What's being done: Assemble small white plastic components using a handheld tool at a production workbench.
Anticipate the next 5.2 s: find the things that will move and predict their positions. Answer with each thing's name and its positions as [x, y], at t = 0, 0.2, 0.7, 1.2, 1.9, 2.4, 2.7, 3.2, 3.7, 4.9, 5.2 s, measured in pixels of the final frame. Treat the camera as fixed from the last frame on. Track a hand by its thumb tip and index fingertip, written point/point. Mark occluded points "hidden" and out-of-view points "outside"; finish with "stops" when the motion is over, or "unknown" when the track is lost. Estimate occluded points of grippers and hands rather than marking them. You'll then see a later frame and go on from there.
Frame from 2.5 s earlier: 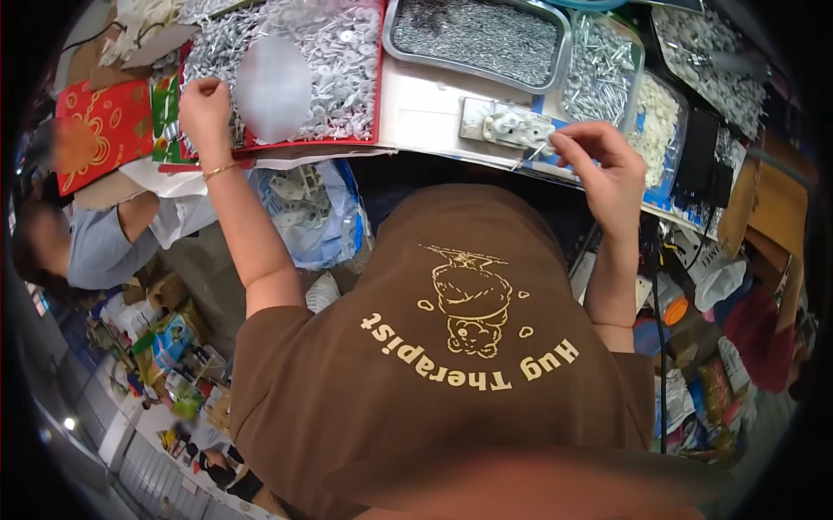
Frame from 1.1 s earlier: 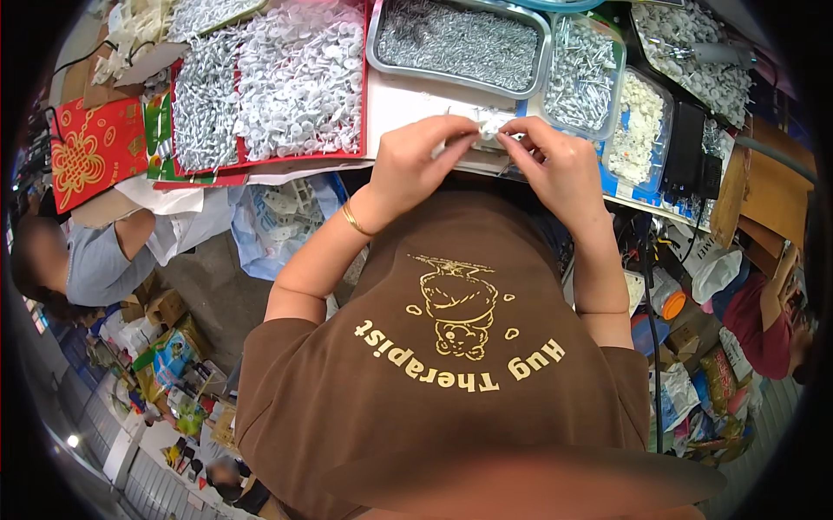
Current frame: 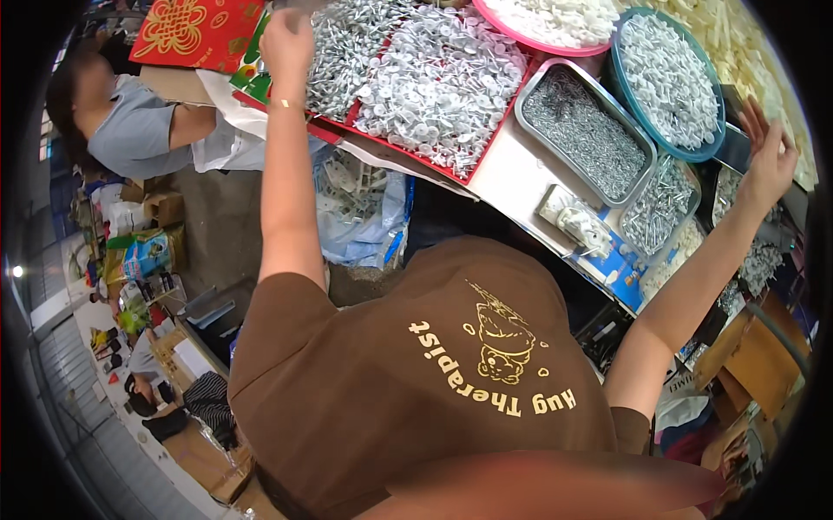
cream plastic gearbox cover: hidden [727, 129] [700, 232] [689, 259] [624, 250] [666, 254] [653, 250] [591, 230] stops
left hand: [310, 16]/[299, 12] outside/[290, 1] [410, 16]/[409, 3] [599, 270]/[615, 245] [595, 249]/[611, 225] [593, 254]/[605, 231] [585, 255]/[614, 215] [551, 218]/[551, 206] [562, 240]/[580, 203] [556, 233]/[585, 213] [552, 223]/[581, 207]
right hand: [772, 120]/[759, 113] [738, 166]/[735, 162] [689, 252]/[704, 228] [680, 256]/[688, 231] [607, 237]/[612, 232] [679, 256]/[667, 234] [657, 256]/[644, 251] [576, 239]/[595, 217] [583, 249]/[600, 221] [593, 253]/[607, 229] [575, 269]/[592, 254]

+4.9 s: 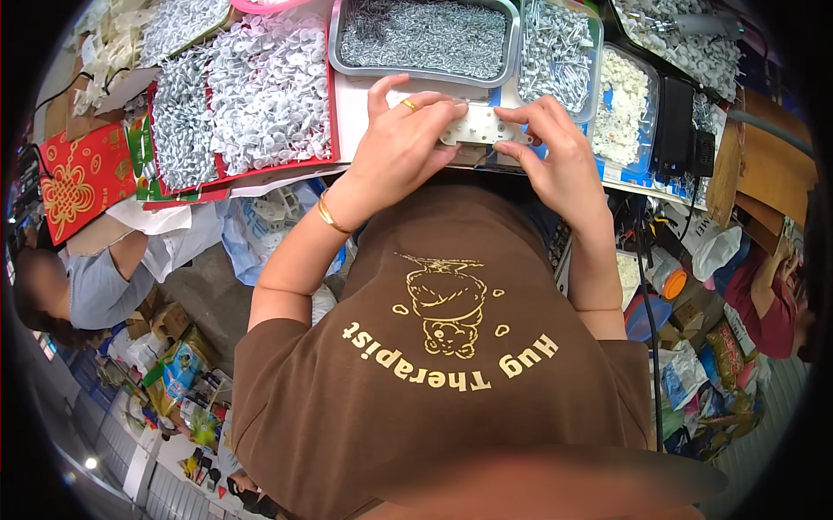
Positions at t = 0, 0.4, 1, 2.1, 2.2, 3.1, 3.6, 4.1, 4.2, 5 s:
left hand: [454, 148]/[464, 111] [446, 140]/[459, 107] [458, 138]/[447, 115] [423, 49]/[421, 42] [425, 50]/[423, 43] [442, 120]/[440, 115] [442, 144]/[447, 140] [430, 48]/[423, 44] [431, 44]/[423, 41] [484, 142]/[478, 138]
right hand: [505, 145]/[503, 112] [495, 173]/[500, 148] [492, 159]/[504, 149] [531, 139]/[538, 130] [522, 142]/[530, 134] [478, 53]/[485, 47] [499, 69]/[498, 56] [506, 57]/[511, 49] [481, 49]/[491, 41] [499, 55]/[506, 49]

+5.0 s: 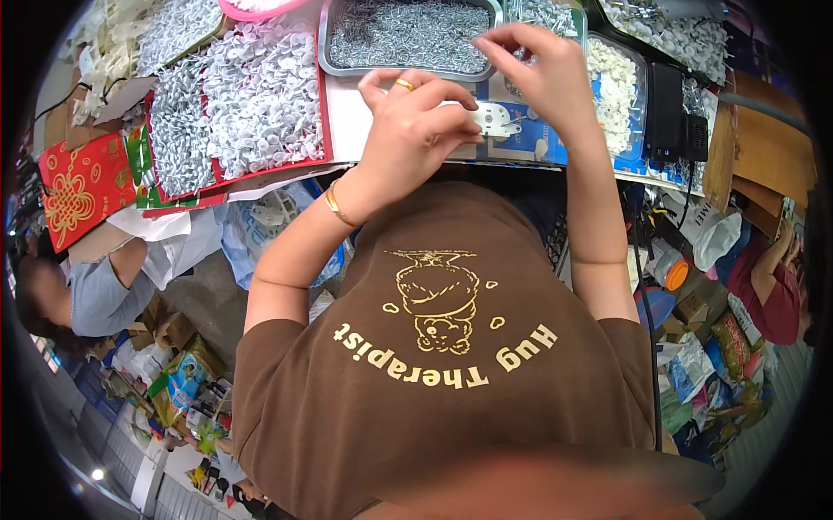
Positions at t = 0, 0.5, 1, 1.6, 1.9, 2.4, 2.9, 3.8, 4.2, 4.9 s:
cream plastic gearbox cover: [487, 121] [487, 121] [487, 121] [487, 121] [487, 121] [487, 121] [504, 124] [491, 123] [461, 118] [440, 131]
grey electric screwdriver: [692, 9] hidden hidden [695, 10] [690, 14] [744, 59] [671, 138] [623, 83] [581, 81] [548, 116]
left hand: [473, 136]/[466, 133] [461, 127]/[467, 111] [417, 45]/[407, 42] [413, 38]/[400, 39] [423, 51]/[416, 48] [428, 79]/[438, 70] [501, 145]/[500, 137] [496, 138]/[495, 104] [460, 144]/[434, 112] [454, 140]/[441, 116]
right hand: [484, 50]/[491, 44] [500, 111]/[512, 112] [509, 116]/[509, 110] outside/[702, 18] [704, 7]/[683, 2] [741, 38]/[723, 32] [654, 115]/[581, 66] [544, 79]/[516, 68] [465, 94]/[468, 71] [417, 145]/[427, 106]

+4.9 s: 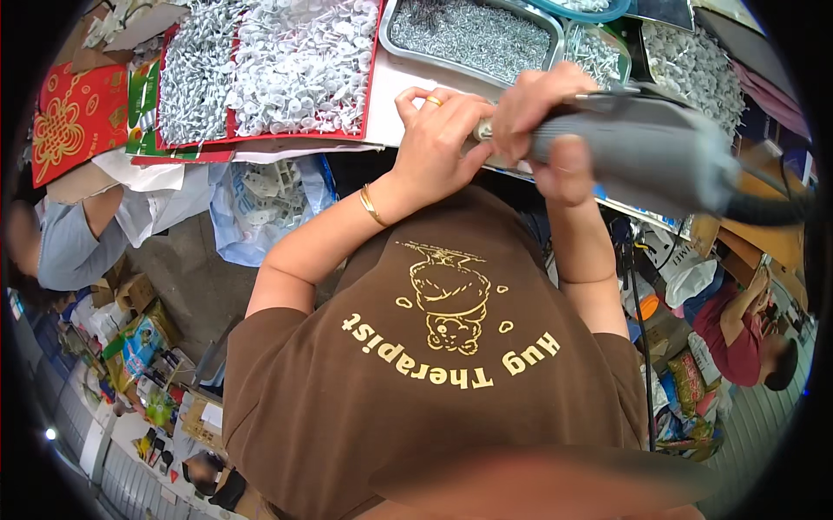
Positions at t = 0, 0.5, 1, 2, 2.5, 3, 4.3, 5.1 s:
cream plastic gearbox cover: [487, 133] [508, 127] [527, 140] hidden hidden hidden hidden hidden
grey electric screwdriver: [631, 153] [659, 175] [762, 125] [707, 80] stops
white plastic gearbox base: hidden hidden hidden hidden outside [530, 119] [540, 130] [523, 130]
left hand: [492, 144]/[490, 119] [503, 144]/[497, 111] [488, 144]/[508, 117] outside outside [468, 102]/[470, 93] [499, 142]/[506, 122] [483, 117]/[489, 95]
right hand: [534, 146]/[518, 109] [588, 160]/[571, 129] [761, 98]/[761, 118] [720, 170]/[721, 177] [698, 150]/[702, 147] [736, 154]/[741, 148] [523, 162]/[523, 156] [583, 95]/[591, 96]

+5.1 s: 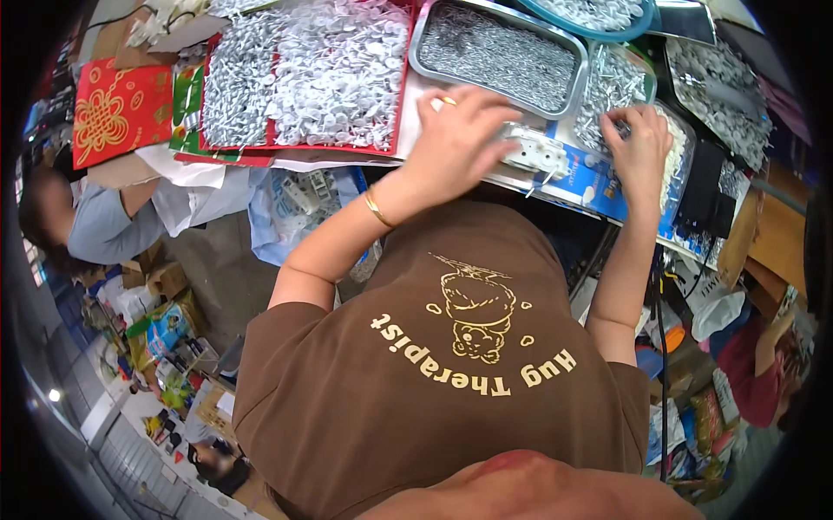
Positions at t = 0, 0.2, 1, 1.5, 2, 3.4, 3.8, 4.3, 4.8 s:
small white plastic gear: hidden hidden hidden hidden hidden [506, 86] [523, 142] hidden hidden
left hand: [505, 140]/[511, 118] [350, 29]/[342, 23] [477, 102]/[472, 93] [525, 150]/[521, 146] [522, 143]/[526, 131] [481, 84]/[493, 80] [514, 142]/[513, 134] [506, 119]/[509, 116] outside
right hand: [608, 117]/[616, 118] [606, 120]/[612, 118] [559, 150]/[565, 144] [570, 133]/[570, 117] [618, 10]/[625, 14] [520, 84]/[525, 76] [514, 44]/[525, 39] [545, 65]/[551, 61] [559, 87]/[560, 76]

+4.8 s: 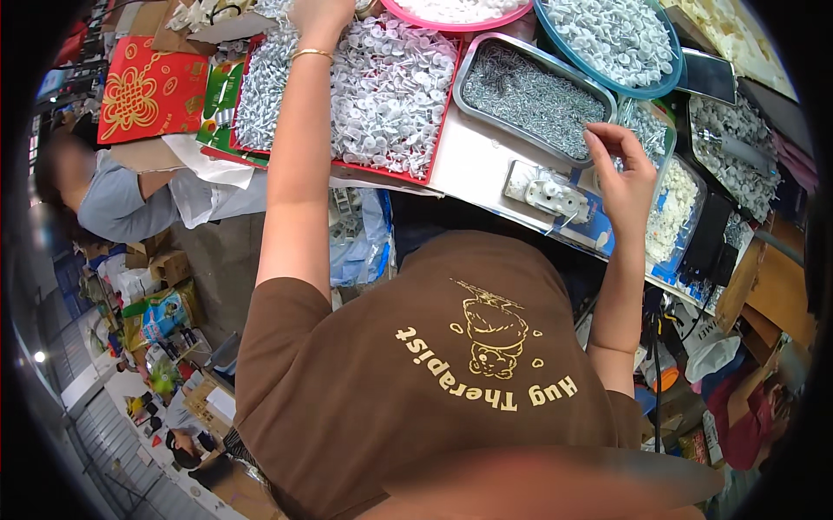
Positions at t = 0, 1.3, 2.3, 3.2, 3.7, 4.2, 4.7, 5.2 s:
left hand: outside/[332, 1] [532, 193]/[535, 179] [293, 98]/[286, 79] [259, 77]/[255, 71] [474, 138]/[480, 118] [515, 173]/[537, 162] [525, 205]/[542, 206] [513, 169]/[507, 146]
right hand: [589, 138]/[591, 127] [590, 170]/[598, 160] [594, 179]/[601, 153] [739, 164]/[743, 167] [605, 198]/[604, 191] [554, 201]/[561, 193] [554, 200]/[562, 191] unknown

